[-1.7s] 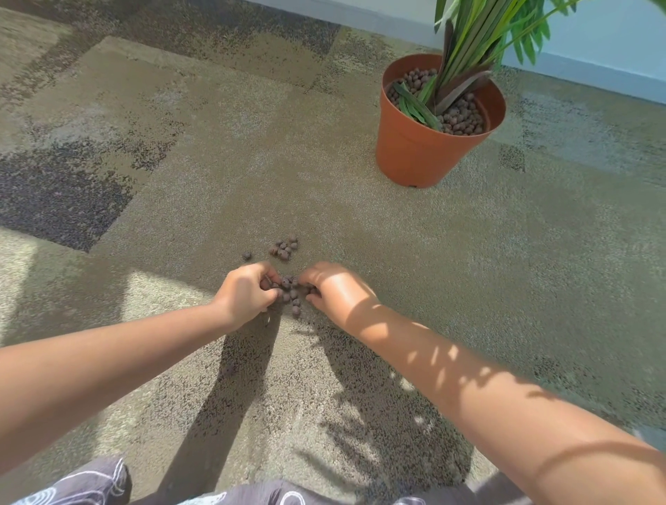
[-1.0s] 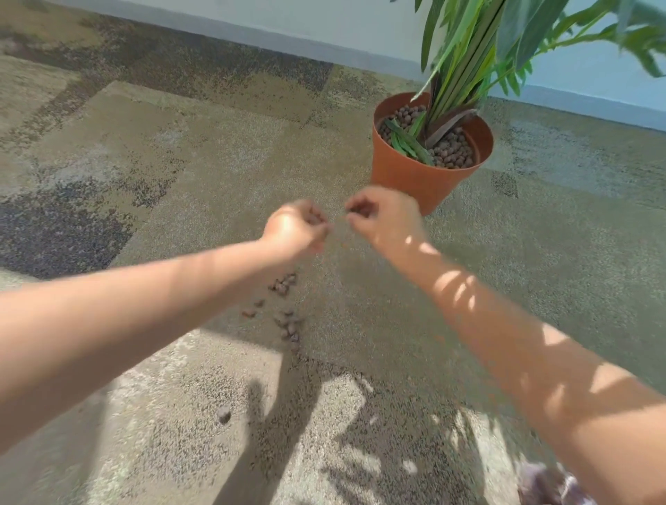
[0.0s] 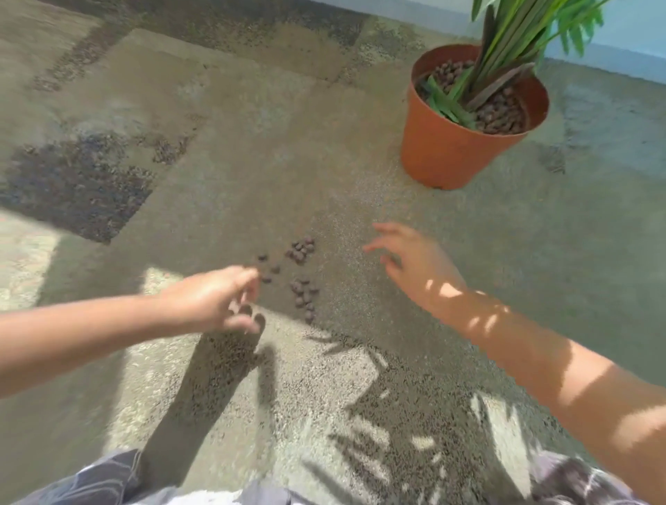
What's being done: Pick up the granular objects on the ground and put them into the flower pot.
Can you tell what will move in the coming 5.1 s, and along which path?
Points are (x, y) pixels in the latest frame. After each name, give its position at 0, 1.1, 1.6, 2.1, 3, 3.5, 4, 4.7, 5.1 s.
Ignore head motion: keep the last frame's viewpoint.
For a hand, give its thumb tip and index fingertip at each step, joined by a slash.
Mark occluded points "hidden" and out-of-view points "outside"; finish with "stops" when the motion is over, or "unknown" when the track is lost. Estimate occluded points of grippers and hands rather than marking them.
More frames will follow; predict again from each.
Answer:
handful of brown clay pebbles: (307, 307) (309, 319) (301, 304) (344, 271) hidden hidden hidden hidden hidden
cluster of brown clay pebbles: (301, 250) (301, 250) (301, 250) (301, 250) (301, 250) (301, 250) (299, 257) (407, 151) (477, 90)
left hand: (262, 330)/(257, 305) (271, 277)/(271, 249) (270, 270)/(268, 263) (291, 239)/(285, 239) (399, 92)/(388, 97) (279, 256)/(286, 220) (286, 264)/(285, 243) (319, 196)/(320, 195) (360, 176)/(362, 172)
right hand: (388, 256)/(362, 246) (309, 329)/(296, 310) (308, 318)/(300, 310) (331, 275)/(326, 270) (437, 126)/(439, 114) (315, 248)/(301, 218) (322, 256)/(307, 245) (400, 151)/(389, 143) (464, 99)/(460, 86)

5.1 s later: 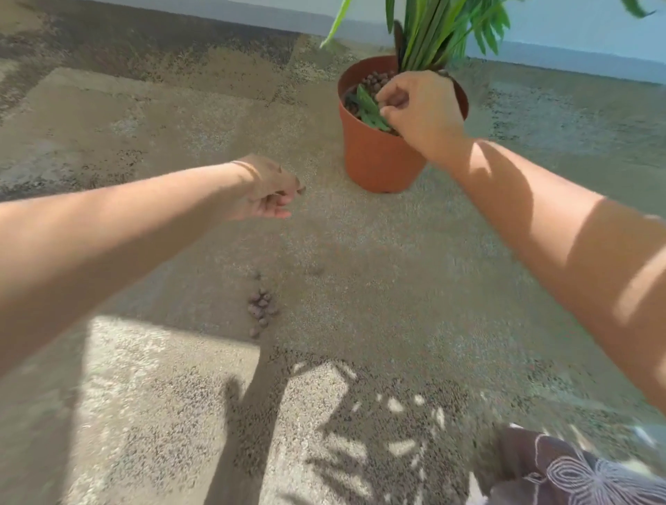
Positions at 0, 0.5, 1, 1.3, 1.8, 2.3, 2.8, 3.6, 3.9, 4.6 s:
handful of brown clay pebbles: hidden (257, 297) (257, 297) (257, 297) (262, 294) (225, 289) (243, 285) (251, 288) hidden hidden
few brown clay pebbles: (315, 271) (315, 271) (315, 271) (315, 271) (330, 269) (344, 267) (353, 267) (321, 276) (345, 203) hidden
left hand: (298, 194)/(300, 190) (359, 102)/(361, 97) (255, 213)/(267, 195) (241, 280)/(248, 254) (252, 282)/(267, 260) (227, 298)/(245, 278) (258, 298)/(259, 279) (254, 294)/(252, 281) (298, 218)/(293, 213) (320, 127)/(312, 136)
right hand: (386, 109)/(381, 98) (408, 89)/(399, 78) (380, 211)/(375, 197) (358, 265)/(376, 229) (322, 289)/(306, 266) (352, 265)/(336, 254) (352, 269)/(342, 253) (323, 279)/(317, 264) (342, 212)/(338, 194) (417, 106)/(403, 87)

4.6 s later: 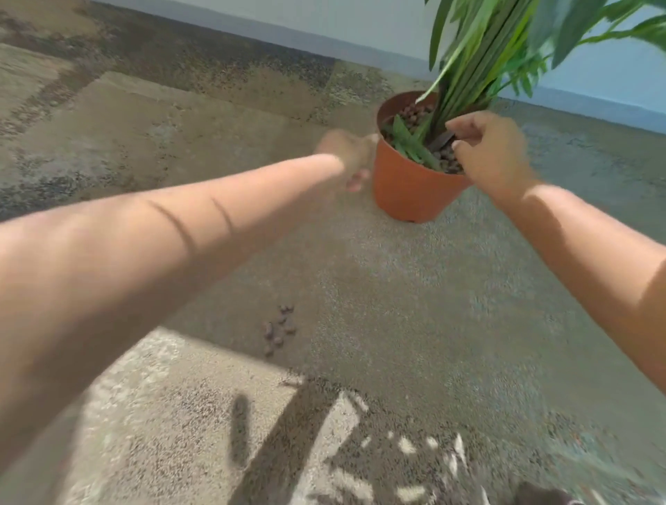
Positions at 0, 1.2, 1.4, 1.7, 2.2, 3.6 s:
few brown clay pebbles: hidden (318, 286) (366, 244) (389, 234) (381, 207) hidden
left hand: (358, 154)/(348, 161) (278, 329)/(271, 317) (274, 330)/(275, 315) (276, 326)/(270, 307) (339, 240)/(332, 236) (285, 336)/(278, 326)
right hand: (457, 144)/(444, 124) (322, 283)/(309, 278) (361, 249)/(350, 241) (371, 242)/(366, 231) (367, 208)/(364, 197) (278, 331)/(282, 333)

